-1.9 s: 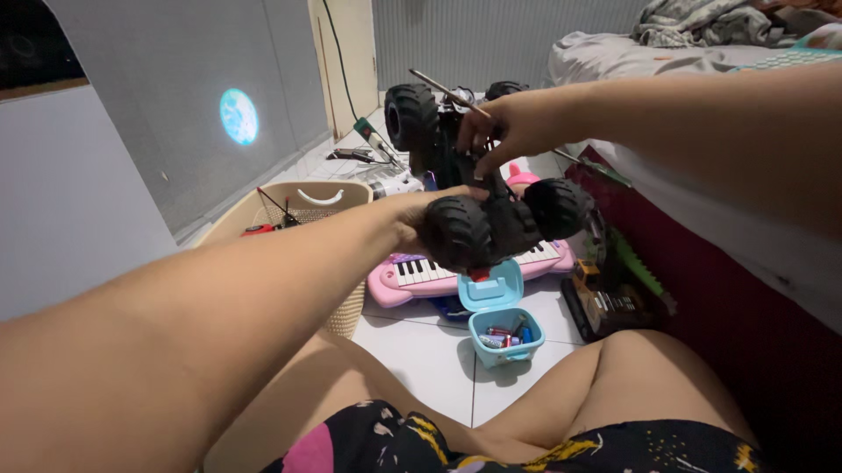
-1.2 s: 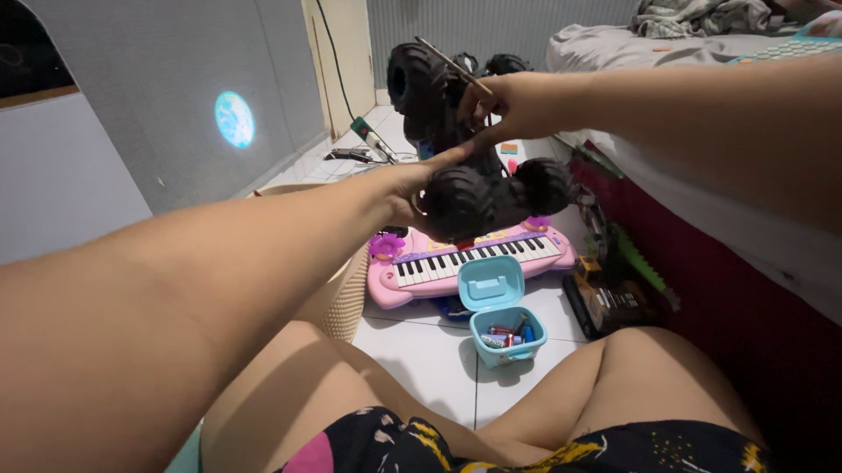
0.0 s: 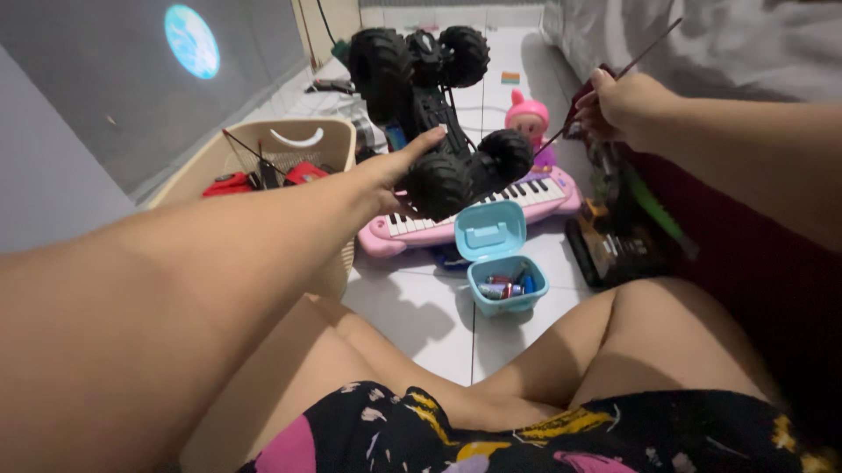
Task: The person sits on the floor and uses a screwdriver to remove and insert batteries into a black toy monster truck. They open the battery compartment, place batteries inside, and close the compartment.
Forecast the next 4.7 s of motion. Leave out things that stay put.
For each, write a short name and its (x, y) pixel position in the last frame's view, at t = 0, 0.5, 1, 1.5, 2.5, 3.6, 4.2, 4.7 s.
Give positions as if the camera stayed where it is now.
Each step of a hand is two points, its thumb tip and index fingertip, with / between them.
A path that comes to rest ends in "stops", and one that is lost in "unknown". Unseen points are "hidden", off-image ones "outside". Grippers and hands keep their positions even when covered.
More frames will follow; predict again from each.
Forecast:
black toy monster truck: (432, 121) (457, 136) (462, 140) (441, 135) (453, 142) (433, 151) (436, 142) (438, 99)
long green-handled screwdriver: (603, 89) (546, 225) (540, 270) stops
black battery cover: (439, 121) (464, 133) (468, 138) (448, 135) (461, 136) (524, 120) (528, 130) (542, 103)
blue cylindrical battery pack: hidden hidden hidden hidden hidden (445, 169) (443, 161) (446, 123)
left hand: (439, 130)/(436, 165) (459, 138)/(466, 171) (463, 141)/(468, 172) (445, 140)/(460, 178) (453, 145)/(472, 180) (433, 159)/(465, 198) (434, 149)/(458, 190) (431, 108)/(457, 153)
right hand: (595, 73)/(581, 107) (535, 185)/(548, 211) (541, 213)/(543, 221) (499, 92)/(499, 81) (437, 136)/(452, 103) (541, 119)/(531, 108) (553, 126)/(551, 111) (569, 102)/(561, 84)

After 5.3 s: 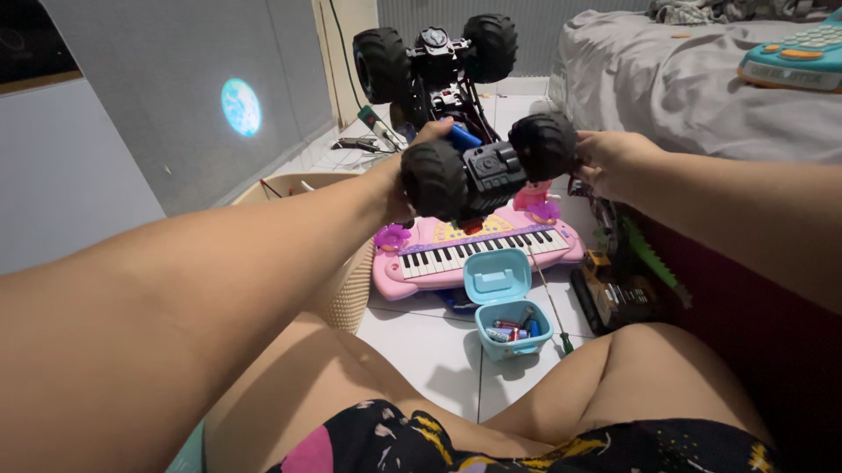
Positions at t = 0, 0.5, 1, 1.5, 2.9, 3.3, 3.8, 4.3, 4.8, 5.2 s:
black toy monster truck: (457, 121) (454, 140) (428, 203) (420, 206) (470, 239) (483, 220) (480, 197) (478, 209) stops
black battery cover: hidden hidden (540, 258) (516, 293) hidden hidden (496, 302) stops
blue cylindrical battery pack: (464, 137) (462, 154) (439, 215) (429, 219) (478, 252) (496, 230) (493, 211) (520, 211) (571, 209) (568, 211)
left hand: (445, 113)/(485, 153) (451, 133)/(482, 171) (425, 205)/(452, 240) (419, 208)/(438, 243) (469, 241)/(500, 269) (485, 216)/(510, 244) (483, 199)/(501, 225) (473, 213)/(493, 228) stops
right hand: (576, 148)/(569, 135) (560, 175)/(559, 170) (561, 255)/(550, 246) (530, 284)/(527, 276) (516, 191)/(510, 198) (503, 221)/(500, 211) (493, 199)/(499, 191) (495, 184)/(485, 191) (497, 200)/(507, 218) (499, 205)/(493, 194)

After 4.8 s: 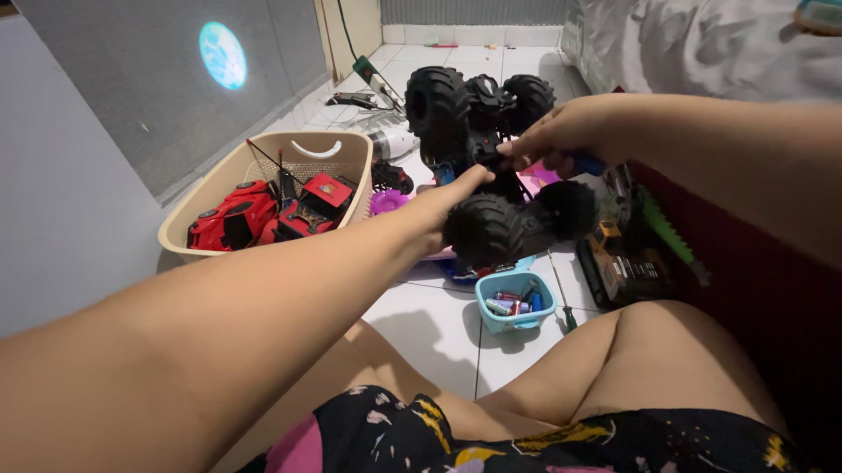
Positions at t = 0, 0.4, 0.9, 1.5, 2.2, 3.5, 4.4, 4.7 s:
blue cylindrical battery pack: (587, 163) (583, 165) (578, 168) (557, 166) (578, 155) hidden hidden (526, 181)
left hand: (485, 169)/(493, 180) (484, 166)/(495, 182) (482, 169)/(490, 180) (474, 174)/(490, 200) (487, 175)/(510, 210) (494, 176)/(506, 202) (487, 187)/(501, 219) (470, 175)/(483, 201)
right hand: (505, 152)/(514, 172) (507, 158)/(501, 146) (501, 150)/(497, 154) (485, 146)/(481, 157) (523, 137)/(526, 167) (497, 178)/(484, 153) (486, 174)/(478, 161) (497, 169)/(495, 158)

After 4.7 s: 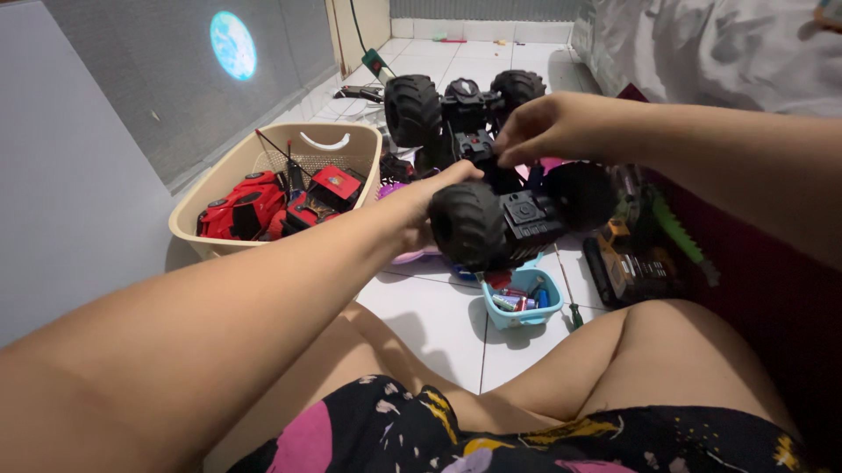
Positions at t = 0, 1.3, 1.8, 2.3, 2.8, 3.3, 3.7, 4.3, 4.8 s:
black toy monster truck: (487, 168) (506, 179) (513, 180) (520, 218) (520, 254) (515, 259) stops
blue cylindrical battery pack: (534, 177) hidden hidden hidden hidden hidden (533, 249) (538, 248) hidden
left hand: (477, 170)/(490, 197) (484, 182)/(488, 159) (494, 175)/(498, 167) (503, 214)/(505, 204) (499, 245)/(502, 239) (498, 248)/(503, 240) (496, 251)/(493, 241) stops
right hand: (504, 165)/(503, 153) (509, 183)/(517, 180) (519, 179)/(522, 174) (531, 217)/(534, 210) (526, 254)/(530, 249) (520, 251)/(528, 255) (520, 239)/(522, 243) (521, 232)/(521, 232) (513, 235)/(517, 238)

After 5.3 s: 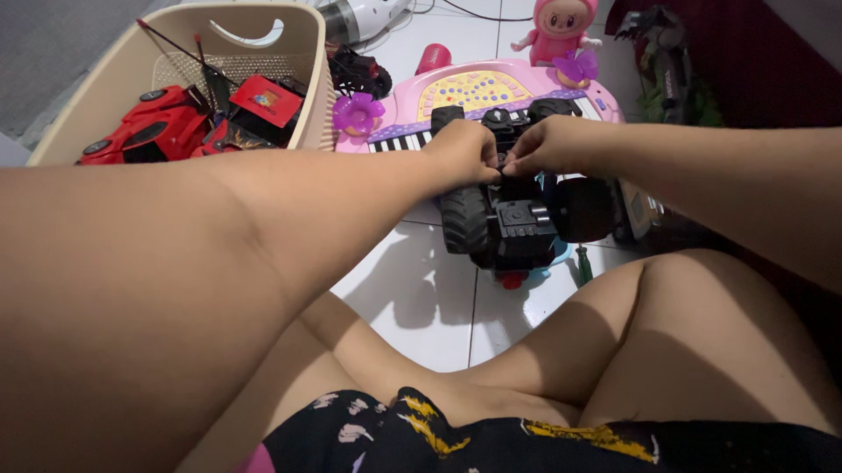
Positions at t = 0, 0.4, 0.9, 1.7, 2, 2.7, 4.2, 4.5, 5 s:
black toy monster truck: (513, 187) (511, 187) (512, 189) (509, 182) (509, 181) (510, 187) (538, 148) (480, 111) (378, 120)
blue cylindrical battery pack: hidden hidden hidden (565, 174) (554, 175) (562, 106) (597, 93) (595, 60) (616, 64)
left hand: (493, 178)/(488, 166) (493, 181)/(491, 163) (494, 181)/(491, 168) (488, 180)/(486, 171) (489, 180)/(486, 169) (489, 181)/(487, 167) (522, 162)/(510, 164) (468, 122)/(464, 136) (368, 143)/(360, 143)
right hand: (508, 175)/(512, 168) (515, 172)/(514, 170) (512, 168)/(522, 176) (539, 162)/(545, 159) (534, 144)/(534, 148) (536, 94)/(530, 101) (578, 23)/(558, 52) outside/(562, 28) outside/(593, 11)

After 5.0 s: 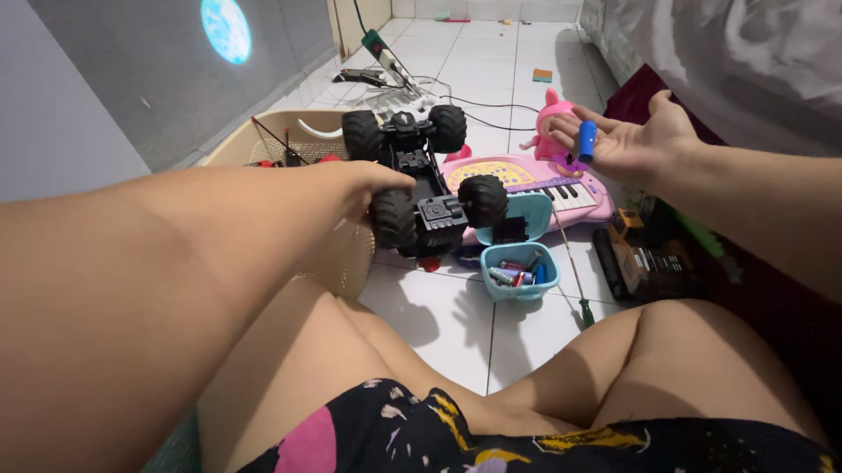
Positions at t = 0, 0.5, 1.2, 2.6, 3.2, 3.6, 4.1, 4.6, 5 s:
black toy monster truck: (421, 179) (442, 182) (450, 172) (436, 196) (433, 190) (442, 184) (446, 196) (450, 194) (461, 197)
blue cylindrical battery pack: (585, 141) (572, 155) (575, 152) (511, 257) (506, 274) stops
light blue cylindrical battery pack: (539, 273) (539, 273) (539, 273) (539, 273) (539, 273) (539, 273) (541, 258) (542, 242) (553, 178)
left hand: (412, 193)/(405, 195) (433, 201)/(425, 210) (440, 188)/(434, 194) (428, 210)/(417, 217) (428, 204)/(417, 208) (434, 200)/(423, 210) (438, 209)/(430, 214) (444, 205)/(435, 212) (457, 209)/(451, 218)
right hand: (667, 100)/(570, 111) (667, 104)/(562, 123) (669, 94)/(565, 120) (543, 233)/(529, 240) (552, 218)/(536, 221) (546, 258)/(541, 256) (553, 274)/(557, 275) (544, 226)/(542, 233) (573, 173)/(571, 171)

